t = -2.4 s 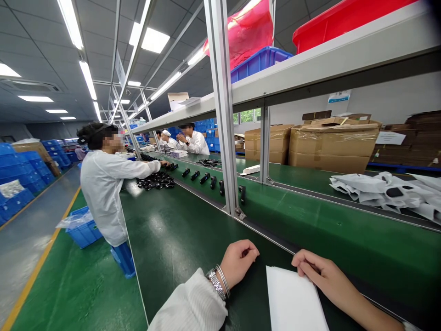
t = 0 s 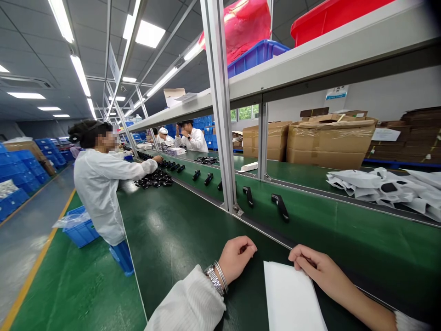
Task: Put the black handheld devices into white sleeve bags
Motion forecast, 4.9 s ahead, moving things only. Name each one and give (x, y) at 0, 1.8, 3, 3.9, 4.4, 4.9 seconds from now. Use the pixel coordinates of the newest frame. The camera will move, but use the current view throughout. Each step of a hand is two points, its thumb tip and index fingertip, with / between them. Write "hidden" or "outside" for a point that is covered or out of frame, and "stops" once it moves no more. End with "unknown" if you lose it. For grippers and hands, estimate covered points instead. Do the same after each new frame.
black handheld device: (248, 195) (248, 195) (298, 220) hidden hidden hidden
black handheld device: (220, 185) (220, 185) (220, 185) (220, 185) (286, 201) (292, 225)
white sleeve bag: (293, 298) (293, 298) (296, 311) (363, 281) (420, 246) (420, 246)
white sleeve bag: hidden hidden hidden (301, 311) (298, 301) (302, 307)
left hand: (253, 248)/(257, 254) (269, 286)/(270, 285) (282, 264)/(280, 268) (274, 256)/(270, 257) (277, 257)/(275, 270) (280, 266)/(278, 269)
right hand: (296, 258)/(292, 265) (291, 260)/(287, 261) (296, 224)/(307, 199) (317, 212)/(321, 221) (288, 208)/(292, 199) (290, 229)/(299, 203)

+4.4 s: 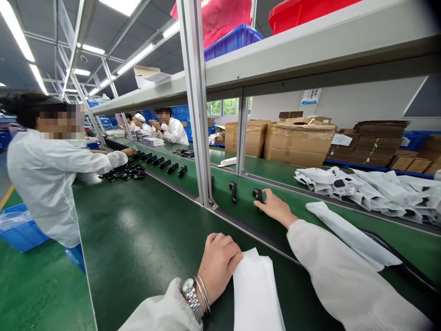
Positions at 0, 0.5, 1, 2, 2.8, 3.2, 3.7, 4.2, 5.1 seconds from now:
black handheld device: (258, 196) (259, 219) hidden hidden hidden hidden hidden hidden hidden
black handheld device: (212, 182) (212, 182) (212, 182) (243, 196) hidden hidden hidden hidden hidden
white sleeve bag: (256, 292) (257, 300) (250, 294) (327, 224) (327, 224) (327, 224) (327, 224) (327, 224) hidden
white sleeve bag: hidden hidden hidden (245, 283) (241, 287) (251, 216) (398, 251) stops
left hand: (242, 251)/(240, 264) (244, 260)/(242, 263) (234, 239)/(233, 246) (237, 248)/(241, 256) (234, 246)/(236, 252) (225, 243)/(229, 240) (227, 255)/(233, 246) (228, 258)/(234, 248) (228, 261)/(234, 252)
right hand: (258, 202)/(263, 194) (255, 223)/(266, 198) (238, 255)/(242, 263) (243, 203)/(249, 189) (238, 255)/(229, 261) (253, 185)/(253, 192) (249, 236)/(243, 235) (248, 241)/(243, 246) (247, 243)/(242, 249)

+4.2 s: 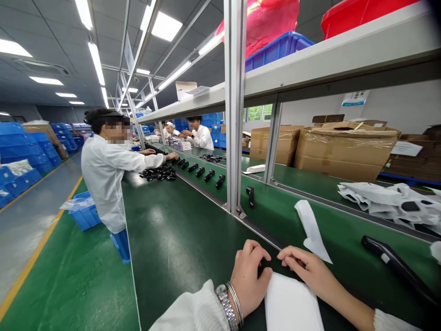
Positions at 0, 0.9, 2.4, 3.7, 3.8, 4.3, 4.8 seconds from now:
black handheld device: (223, 178) (223, 178) (223, 178) (223, 178) (223, 178) (317, 219) (306, 254)
white sleeve bag: (292, 304) (292, 304) (292, 304) (292, 304) (292, 304) (300, 319) (305, 327)
left hand: (264, 273)/(270, 264) (264, 277)/(271, 268) (266, 278)/(274, 269) (279, 270)/(278, 279) (279, 268)/(277, 281) (274, 271)/(278, 280) (287, 276)/(285, 281)
right hand: (286, 258)/(279, 263) (284, 261)/(279, 267) (287, 258)/(280, 264) (294, 235)/(290, 228) (294, 227)/(295, 216) (308, 218)/(308, 210) (290, 252)/(286, 233)

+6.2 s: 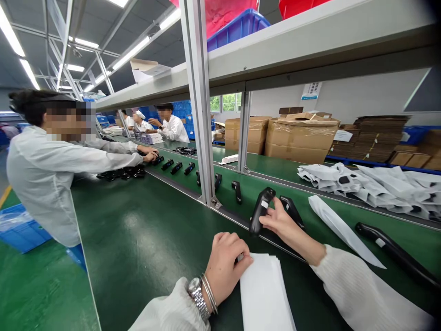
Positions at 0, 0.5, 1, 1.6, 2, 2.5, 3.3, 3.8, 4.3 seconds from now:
black handheld device: (218, 181) (218, 181) (218, 181) (239, 187) (266, 222) hidden hidden hidden hidden
white sleeve bag: (265, 293) (257, 297) (290, 208) (300, 211) stops
white sleeve bag: hidden hidden (264, 296) (262, 288) (266, 298) (258, 292) (296, 207) stops
left hand: (248, 256)/(247, 262) (242, 243)/(241, 251) (246, 265)/(242, 263) (242, 253)/(249, 259) (250, 259)/(248, 261) (238, 239)/(238, 247) (243, 244)/(245, 251) (245, 245)/(247, 253) (243, 249)/(247, 255)
right hand: (258, 215)/(266, 193) (249, 267)/(248, 274) (285, 180)/(285, 184) (239, 191)/(239, 190) (259, 226)/(265, 201) (246, 246)/(254, 256) (261, 229)/(253, 225) (260, 231)/(253, 236) (259, 233)/(253, 239)

